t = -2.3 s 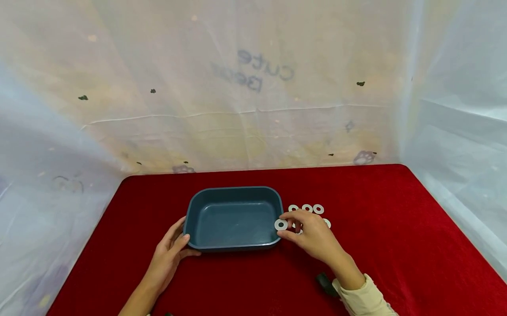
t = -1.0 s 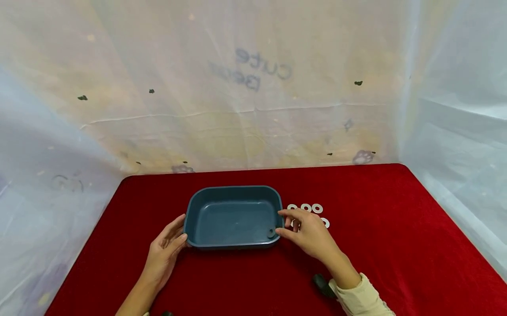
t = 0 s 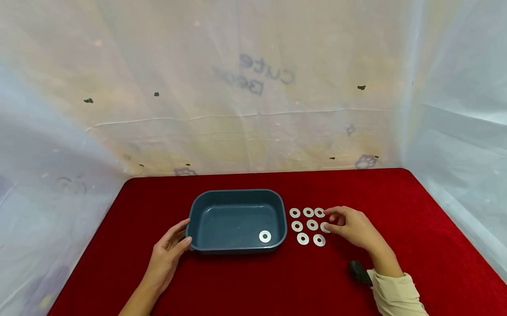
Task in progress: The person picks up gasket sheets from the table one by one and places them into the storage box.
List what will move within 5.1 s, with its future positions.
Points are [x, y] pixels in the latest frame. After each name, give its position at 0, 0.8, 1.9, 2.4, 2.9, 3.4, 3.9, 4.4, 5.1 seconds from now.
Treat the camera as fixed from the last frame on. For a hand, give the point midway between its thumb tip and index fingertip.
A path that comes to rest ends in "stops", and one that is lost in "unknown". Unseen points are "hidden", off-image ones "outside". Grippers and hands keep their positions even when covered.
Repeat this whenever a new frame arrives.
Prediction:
silver ring gasket: [326, 227] [327, 229] [328, 227] [328, 227] [329, 225] [330, 220] [329, 217] [327, 216] [309, 218]
right hand: [322, 221] [324, 231] [325, 230] [325, 232] [326, 228] [327, 225] [325, 221] [323, 221] [306, 223]

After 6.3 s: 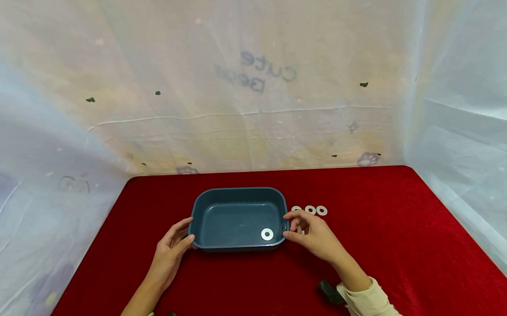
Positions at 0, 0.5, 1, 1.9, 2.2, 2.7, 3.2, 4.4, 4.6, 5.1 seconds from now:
silver ring gasket: [284, 227] [247, 236] stops
right hand: [281, 229] [284, 227] [299, 220] [312, 225] [312, 225] [313, 226] [313, 226] [310, 228] [310, 226] [313, 219]

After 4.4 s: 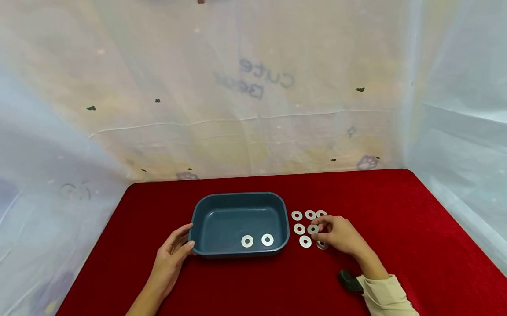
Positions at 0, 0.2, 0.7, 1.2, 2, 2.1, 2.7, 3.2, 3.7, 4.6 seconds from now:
silver ring gasket: [313, 229] [313, 227] [316, 219] [320, 215] [318, 214] [317, 213] [312, 214] [306, 218] [297, 223] [289, 227]
right hand: [310, 232] [310, 230] [313, 222] [316, 218] [314, 217] [313, 217] [309, 218] [303, 222] [294, 227] [285, 231]

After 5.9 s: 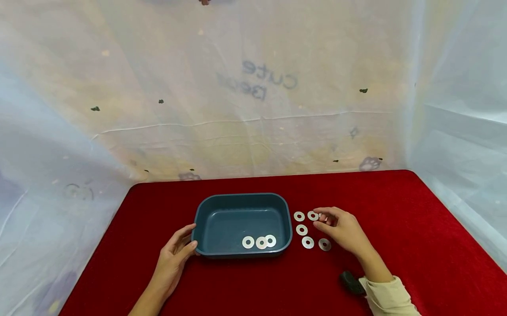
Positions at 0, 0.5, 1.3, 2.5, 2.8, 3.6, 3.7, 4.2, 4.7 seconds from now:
silver ring gasket: [324, 217] [324, 217] [324, 217] [329, 220] [330, 221] [323, 212] [317, 216] [299, 222] [292, 226]
right hand: [312, 219] [322, 219] [322, 219] [324, 221] [325, 223] [318, 215] [313, 218] [293, 225] [287, 229]

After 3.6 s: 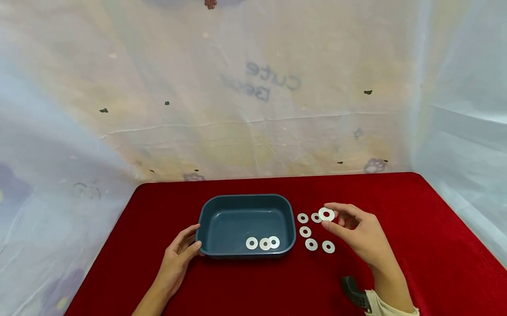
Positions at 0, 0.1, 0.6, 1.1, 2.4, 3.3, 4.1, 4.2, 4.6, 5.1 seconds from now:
silver ring gasket: [326, 214] [321, 218] [302, 223] [295, 227] [284, 241] [278, 244] stops
right hand: [322, 217] [316, 219] [297, 227] [291, 230] [282, 238] [313, 231] [324, 248] stops

